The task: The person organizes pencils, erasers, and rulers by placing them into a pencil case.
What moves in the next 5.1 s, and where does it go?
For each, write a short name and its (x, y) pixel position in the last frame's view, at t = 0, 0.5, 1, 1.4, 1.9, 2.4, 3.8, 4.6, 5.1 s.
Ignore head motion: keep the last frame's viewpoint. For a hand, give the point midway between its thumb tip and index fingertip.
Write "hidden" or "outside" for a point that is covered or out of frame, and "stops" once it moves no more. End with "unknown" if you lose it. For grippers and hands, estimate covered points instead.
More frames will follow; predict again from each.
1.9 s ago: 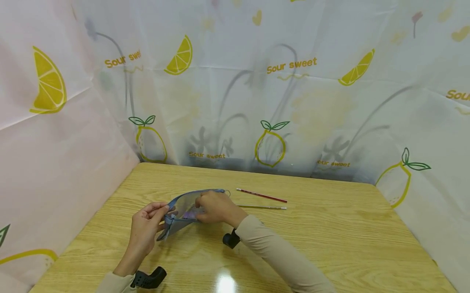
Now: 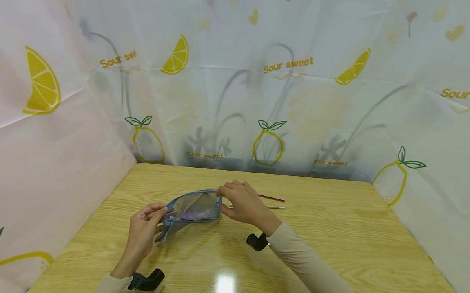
yellow pencil: (275, 207) (275, 207) (275, 207) (275, 207) (275, 207) (275, 207) (275, 207) (250, 207) (252, 203)
right hand: (214, 202) (228, 197) (240, 194) (246, 195) (252, 195) (255, 198) (258, 207) stops

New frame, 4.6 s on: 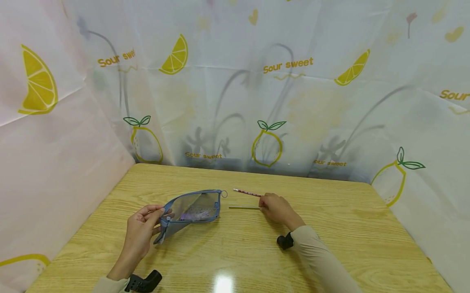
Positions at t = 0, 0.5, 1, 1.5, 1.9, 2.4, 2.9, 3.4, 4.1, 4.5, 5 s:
yellow pencil: (250, 208) (251, 204) (252, 201) (252, 203) (252, 201) (252, 199) (251, 198) (249, 201) (247, 202) (243, 201) (236, 201)
right hand: (256, 210) (257, 206) (259, 204) (259, 205) (258, 205) (259, 203) (259, 203) (259, 204) (257, 204) (252, 203) (244, 202)

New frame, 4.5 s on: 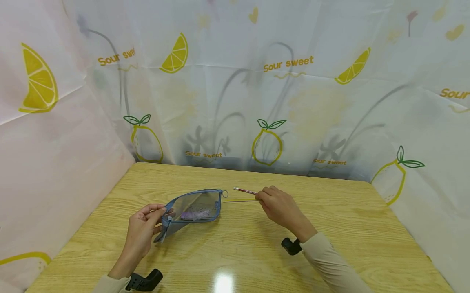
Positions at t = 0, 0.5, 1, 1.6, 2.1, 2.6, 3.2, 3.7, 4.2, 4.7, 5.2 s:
yellow pencil: (245, 200) (239, 200) (228, 200) (214, 206) (204, 207) (199, 212) (194, 217) (192, 218) (192, 216) (193, 218) (192, 221)
right hand: (253, 202) (245, 201) (234, 203) (222, 206) (212, 208) (206, 212) (201, 216) stops

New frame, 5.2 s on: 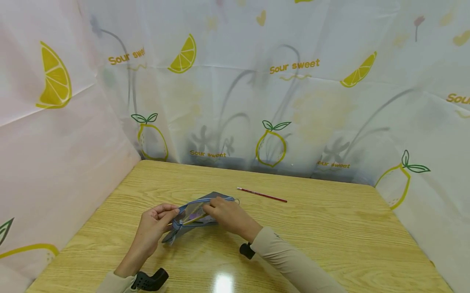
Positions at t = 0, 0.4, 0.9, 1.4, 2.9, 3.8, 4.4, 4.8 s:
yellow pencil: (196, 218) (194, 218) (192, 218) (192, 218) (193, 217) (198, 212) (201, 210) (202, 209)
translucent purple ruler: (200, 216) (197, 216) (192, 215) (190, 216) (197, 219) (201, 218) stops
left hand: (174, 210) (174, 210) (172, 209) (171, 209) (172, 210) (168, 207) stops
right hand: (204, 213) (204, 214) (200, 214) (199, 214) (200, 212) (201, 208) (205, 203) (211, 200)

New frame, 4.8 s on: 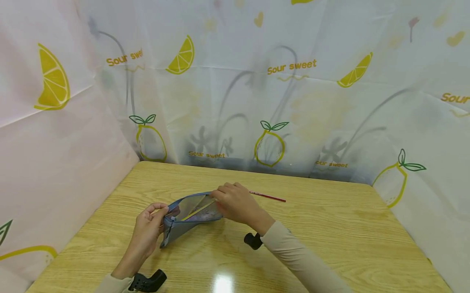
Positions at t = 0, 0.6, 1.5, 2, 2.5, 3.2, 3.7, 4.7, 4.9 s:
red pencil: (265, 196) (265, 196) (265, 196) (265, 196) (265, 196) (265, 196) (254, 191) stops
right hand: (210, 200) (228, 189) (251, 187) (254, 191) (257, 194) (259, 193) (258, 195) (262, 192) (262, 192)

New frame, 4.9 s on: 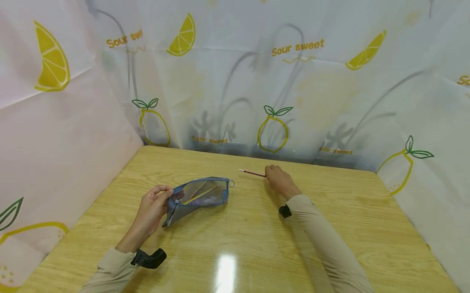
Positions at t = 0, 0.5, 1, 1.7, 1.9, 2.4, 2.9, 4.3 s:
red pencil: (257, 174) (257, 173) (255, 172) (257, 171) (257, 172) (256, 172) (255, 171) (249, 180)

